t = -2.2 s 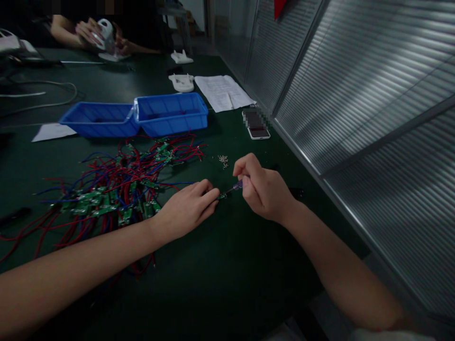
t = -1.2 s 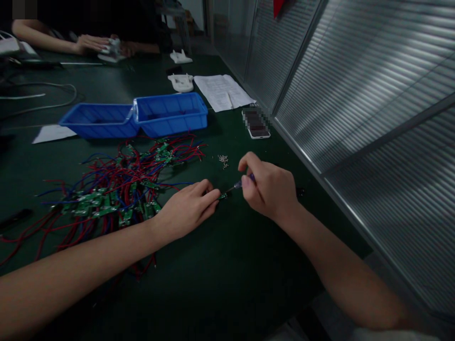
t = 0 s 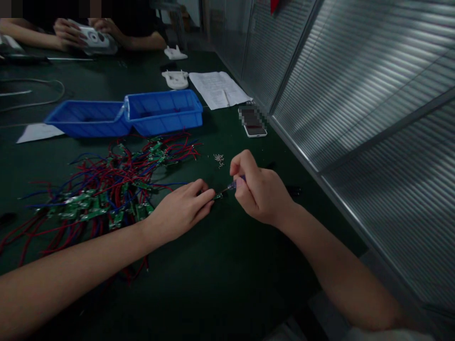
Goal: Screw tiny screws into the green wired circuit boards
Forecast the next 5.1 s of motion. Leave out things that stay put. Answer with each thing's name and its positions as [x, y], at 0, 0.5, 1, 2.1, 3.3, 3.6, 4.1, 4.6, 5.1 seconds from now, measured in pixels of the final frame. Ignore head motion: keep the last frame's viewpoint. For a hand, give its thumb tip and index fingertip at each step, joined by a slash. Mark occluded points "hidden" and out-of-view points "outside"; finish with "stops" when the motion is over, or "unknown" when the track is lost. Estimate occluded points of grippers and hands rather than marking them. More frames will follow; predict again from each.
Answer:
right hand: [236, 183]/[231, 173] [228, 185]/[235, 183] [232, 184]/[241, 181] [230, 184]/[241, 181] [232, 181]/[231, 177] [225, 186]/[236, 187] [221, 191]/[231, 191] [227, 185]/[230, 182] [231, 187]/[226, 181]

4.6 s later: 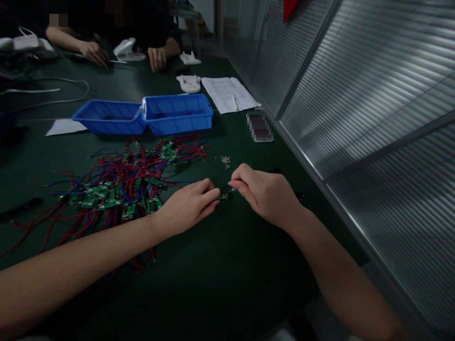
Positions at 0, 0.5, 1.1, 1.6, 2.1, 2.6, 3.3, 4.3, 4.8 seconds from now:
right hand: [235, 186]/[237, 184] [238, 188]/[233, 182] [237, 184]/[236, 181] [242, 187]/[237, 178] [237, 194]/[235, 191] [239, 187]/[240, 179] [238, 186]/[236, 186] [245, 181]/[239, 175] [231, 184]/[235, 183]

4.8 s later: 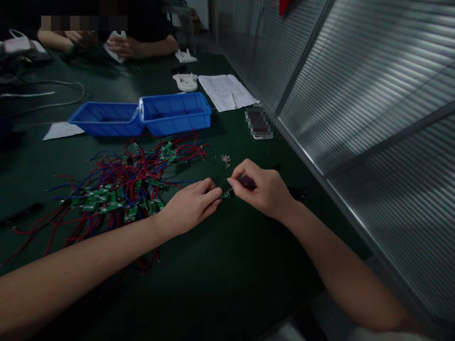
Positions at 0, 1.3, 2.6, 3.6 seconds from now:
purple-handled screwdriver: [242, 183] [249, 176] [246, 160] [261, 162]
right hand: [233, 183]/[236, 181] [238, 177]/[243, 174] [250, 142]/[248, 173] [270, 142]/[262, 173]

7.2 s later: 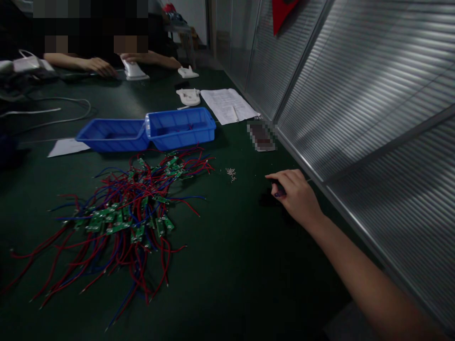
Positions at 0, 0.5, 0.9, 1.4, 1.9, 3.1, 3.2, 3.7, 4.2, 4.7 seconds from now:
purple-handled screwdriver: [279, 189] [284, 193] [269, 207] [257, 213] [257, 214] [226, 178] [225, 173] [257, 197] [265, 210] [261, 217]
green wired circuit board: hidden hidden hidden hidden [185, 175] [189, 186] [190, 182] [234, 213] [245, 210] [238, 213]
narrow black plastic housing: hidden hidden [255, 206] [229, 210] [228, 211] hidden hidden [225, 210] [231, 211] [233, 215]
right hand: [275, 186]/[267, 177] [277, 187]/[270, 176] [249, 207]/[250, 202] [239, 215]/[241, 213] [241, 213]/[241, 212] [202, 186]/[196, 183] [200, 181]/[196, 181] [229, 204]/[230, 200] [242, 217]/[250, 209] [245, 215]/[238, 207]

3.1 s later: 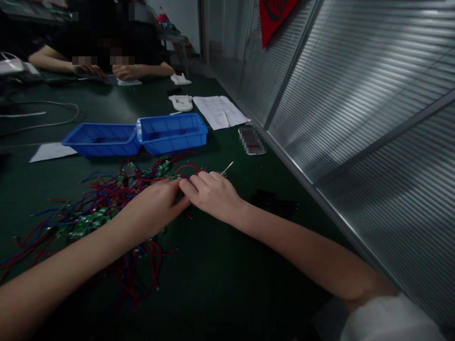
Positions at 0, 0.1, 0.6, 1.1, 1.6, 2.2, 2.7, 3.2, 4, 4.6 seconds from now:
purple-handled screwdriver: [217, 180] [216, 175] [245, 196] [254, 210] [250, 217] [255, 213] [254, 212] [253, 211] [248, 211] [245, 215]
green wired circuit board: [181, 189] [181, 185] [223, 213] [235, 210] [228, 214] [221, 213] [224, 214] [224, 211] [222, 216] [221, 215]
narrow black plastic housing: hidden hidden [215, 210] [220, 211] [222, 214] [220, 216] [223, 218] [222, 216] [221, 220] [223, 215]
left hand: [193, 194]/[185, 199] [191, 190]/[185, 197] [179, 177]/[180, 167] [214, 218]/[216, 210] [222, 220]/[223, 204] [218, 220]/[216, 207] [219, 221]/[217, 208] [218, 214]/[219, 206] [220, 223]/[216, 218] [211, 160]/[210, 159]
right hand: [193, 188]/[187, 185] [191, 183]/[187, 183] [218, 203]/[220, 201] [232, 217]/[240, 210] [236, 216]/[229, 208] [239, 216]/[230, 211] [239, 213]/[234, 211] [243, 214]/[233, 212] [233, 218]/[233, 215] [233, 218]/[232, 216]

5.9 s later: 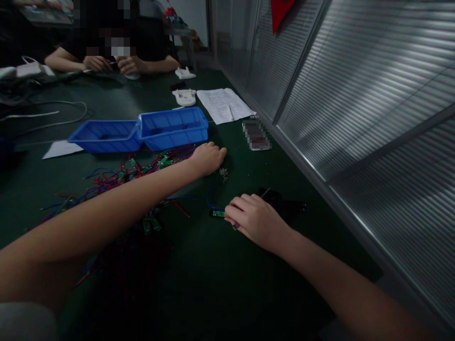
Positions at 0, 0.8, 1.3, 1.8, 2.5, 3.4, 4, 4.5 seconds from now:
left hand: [227, 157]/[221, 157] [222, 180]/[216, 177] [226, 176]/[222, 174] [218, 230]/[219, 225] [213, 230]/[219, 224] [214, 219]/[222, 216] [211, 225]/[218, 221] [218, 220]/[220, 216]

